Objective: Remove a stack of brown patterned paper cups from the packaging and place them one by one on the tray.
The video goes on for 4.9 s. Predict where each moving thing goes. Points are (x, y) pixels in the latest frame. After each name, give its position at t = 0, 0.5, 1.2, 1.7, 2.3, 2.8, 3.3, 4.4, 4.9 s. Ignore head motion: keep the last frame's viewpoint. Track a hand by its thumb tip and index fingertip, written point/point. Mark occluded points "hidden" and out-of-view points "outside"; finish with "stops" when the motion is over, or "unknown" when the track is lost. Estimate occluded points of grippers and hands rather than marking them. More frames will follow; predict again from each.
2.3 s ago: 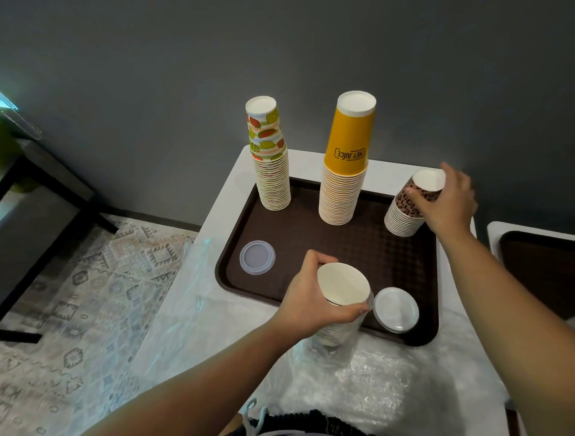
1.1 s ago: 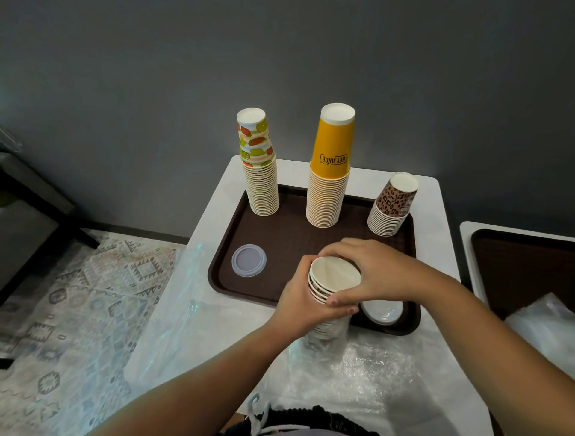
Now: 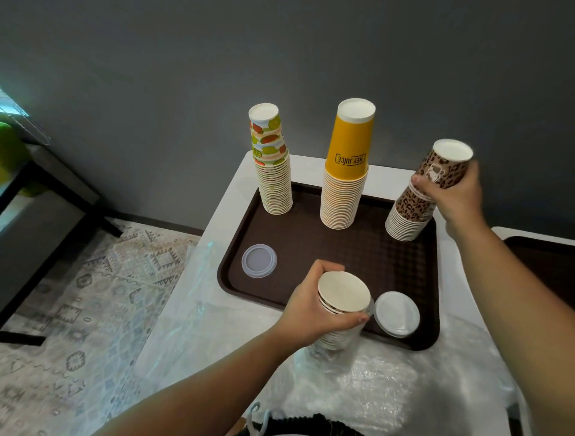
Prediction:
stack of leopard-print paper cups: (341, 312) (340, 311) (341, 320) (339, 322) (338, 312) (338, 309) (336, 307) (329, 318) (328, 320)
leopard-print paper cup: (443, 167) (421, 193) (418, 198) (418, 198) (418, 198) hidden hidden hidden hidden
leopard-print paper cup: (343, 293) (342, 289) (343, 299) (357, 287) (444, 153) (425, 188) (421, 194) stops
leopard-print paper cup: hidden hidden hidden hidden (340, 295) (340, 294) (337, 293) (331, 304) (329, 306)
clear plastic cup sleeve: (332, 352) (333, 352) (333, 358) (332, 358) (333, 354) (332, 350) (330, 348) (330, 371) (332, 367)
left hand: (364, 318)/(341, 271) (363, 322)/(339, 269) (364, 328)/(343, 276) (367, 323)/(339, 280) (360, 318)/(337, 277) (361, 314)/(336, 274) (359, 322)/(334, 274) (345, 380)/(323, 294) (351, 340)/(328, 294)
right hand: (413, 178)/(451, 156) (413, 183)/(435, 163) (329, 314)/(331, 258) (377, 296)/(358, 248) (412, 170)/(452, 136) (398, 202)/(429, 188) (379, 253)/(396, 232) (310, 360)/(325, 308) (351, 327)/(331, 297)

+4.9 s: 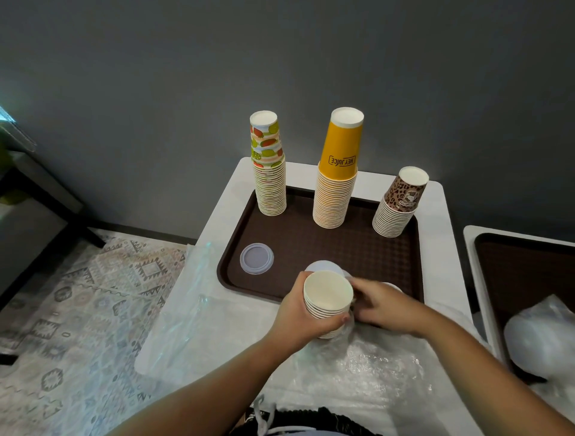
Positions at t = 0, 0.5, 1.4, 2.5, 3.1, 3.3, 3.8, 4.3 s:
leopard-print paper cup: (328, 291) (330, 287) (332, 284) (337, 273) (406, 172) (428, 158) (404, 184) (407, 185)
clear plastic cup sleeve: (332, 346) (332, 347) (334, 343) (334, 342) (335, 338) (336, 336) (334, 335) (336, 340)
left hand: (349, 318)/(326, 281) (348, 319)/(329, 277) (347, 311)/(329, 273) (351, 305)/(329, 274) (352, 308)/(331, 273) (354, 307)/(333, 273) (352, 307)/(332, 271) (356, 315)/(334, 276)
right hand: (348, 310)/(329, 282) (317, 306)/(313, 256) (322, 305)/(316, 265) (345, 269)/(315, 238) (380, 191)/(408, 155) (402, 168)/(431, 149) (395, 177)/(412, 157) (325, 301)/(315, 261)

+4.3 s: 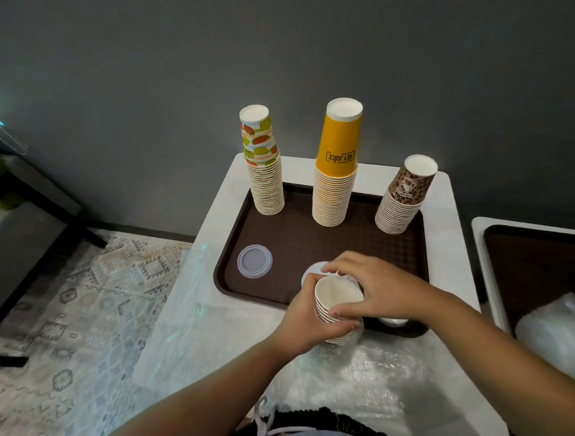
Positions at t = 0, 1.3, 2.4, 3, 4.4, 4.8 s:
leopard-print paper cup: (339, 295) (431, 143) (419, 178) (419, 178) hidden hidden
leopard-print paper cup: hidden (340, 301) (340, 306) (347, 298) (415, 171) (418, 172)
left hand: (359, 326)/(335, 283) (357, 319)/(331, 282) (360, 336)/(330, 288) (355, 330)/(327, 291) (361, 336)/(336, 286) (361, 340)/(337, 291)
right hand: (325, 311)/(315, 268) (410, 151)/(439, 130) (335, 292)/(328, 253) (337, 305)/(327, 264) (400, 172)/(437, 134) (330, 291)/(326, 248)

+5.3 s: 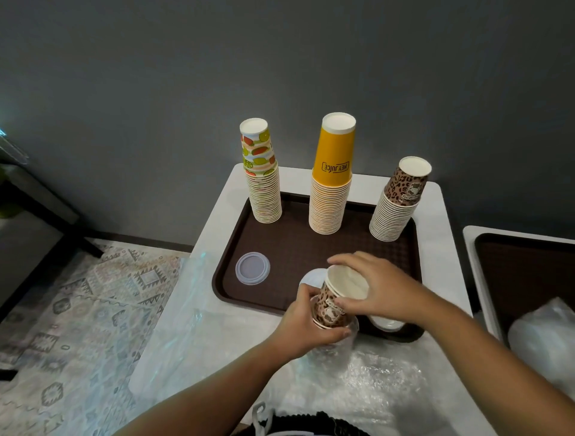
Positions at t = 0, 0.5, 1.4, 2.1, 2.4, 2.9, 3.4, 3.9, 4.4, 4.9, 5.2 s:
leopard-print paper cup: (339, 296) (361, 219) (410, 175) (407, 180) (407, 180) (407, 180) (407, 180) hidden hidden hidden hidden
leopard-print paper cup: hidden (331, 312) (337, 314) (332, 310) (346, 303) (396, 166) (418, 147) (409, 171) stops
leopard-print paper cup: hidden hidden hidden hidden hidden (330, 319) (331, 315) (330, 316) (326, 317) (331, 309) (343, 308)
left hand: (353, 336)/(323, 299) (348, 332)/(322, 293) (354, 342)/(328, 294) (352, 342)/(324, 301) (348, 339)/(321, 299) (349, 339)/(322, 297) (350, 339)/(324, 297) (350, 342)/(324, 298) (349, 353)/(319, 302) (342, 340)/(316, 308) (345, 339)/(319, 304)
right hand: (332, 302)/(324, 259) (350, 251)/(355, 205) (395, 181)/(427, 146) (318, 324)/(317, 280) (355, 313)/(342, 275) (369, 194)/(400, 156) (397, 158)/(434, 129) (394, 174)/(435, 134) (316, 335)/(309, 287) (334, 316)/(321, 278) (351, 334)/(334, 291)

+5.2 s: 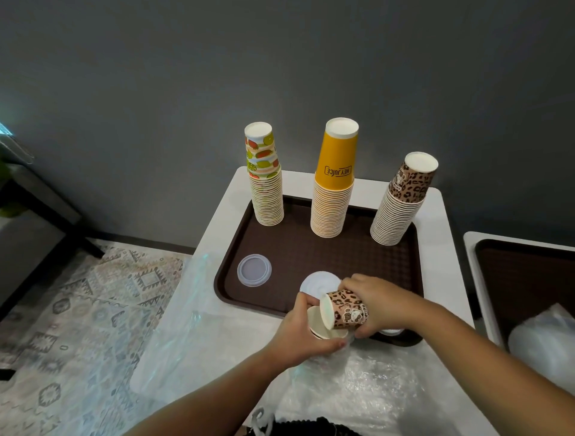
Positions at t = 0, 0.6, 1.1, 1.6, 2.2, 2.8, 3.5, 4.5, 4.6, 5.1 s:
stack of leopard-print paper cups: (325, 328) (326, 323) (326, 324) (324, 323) (336, 315) (436, 151) (416, 167) stops
leopard-print paper cup: (344, 309) (428, 149) (416, 171) (411, 174) (411, 174) (411, 174) hidden hidden hidden hidden
clear plastic cup sleeve: (326, 360) (327, 357) (327, 360) (325, 364) (330, 357) (330, 337) (325, 333) (266, 275) (268, 296) (283, 339)
left hand: (345, 341)/(320, 305) (345, 339)/(319, 302) (343, 343)/(319, 303) (342, 350)/(310, 283) (344, 344)/(324, 295) (347, 351)/(332, 310) (323, 304)/(316, 306) (174, 218)/(166, 231) (176, 252)/(168, 263) (194, 311)/(177, 299)
right hand: (352, 336)/(335, 293) (404, 153)/(438, 136) (405, 166)/(465, 132) (313, 341)/(302, 294) (356, 327)/(333, 290) (402, 164)/(437, 145) (367, 243)/(391, 222) (367, 329)/(357, 328) (383, 329)/(374, 332) (379, 347)/(391, 345)

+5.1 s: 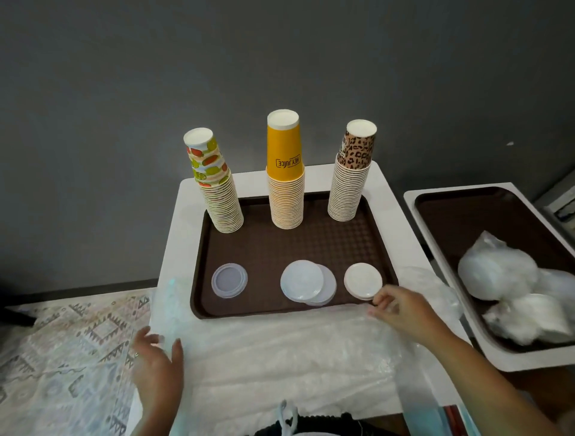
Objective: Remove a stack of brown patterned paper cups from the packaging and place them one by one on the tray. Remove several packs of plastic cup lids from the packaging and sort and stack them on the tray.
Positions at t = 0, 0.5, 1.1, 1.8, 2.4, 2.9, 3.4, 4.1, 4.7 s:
clear plastic cup sleeve: (279, 337) (289, 337) (295, 352) (293, 348) (296, 346) (385, 332) stops
bagged pack of white lids: (530, 319) (530, 319) (530, 319) (530, 319) (530, 319) (530, 319) (527, 316) (522, 320) (551, 289)
left hand: (177, 343)/(154, 336) (292, 354)/(282, 306) (281, 371)/(283, 328) (242, 373)/(246, 329) (235, 373)/(242, 332) (265, 329)/(266, 321) (465, 316)/(474, 297) outside/(551, 314) (573, 278)/(538, 259)
right hand: (366, 312)/(375, 306) (290, 365)/(284, 320) (308, 350)/(310, 317) (345, 348)/(348, 316) (371, 340)/(366, 318) (393, 326)/(382, 313) (532, 306)/(532, 291) (545, 310)/(547, 309) outside

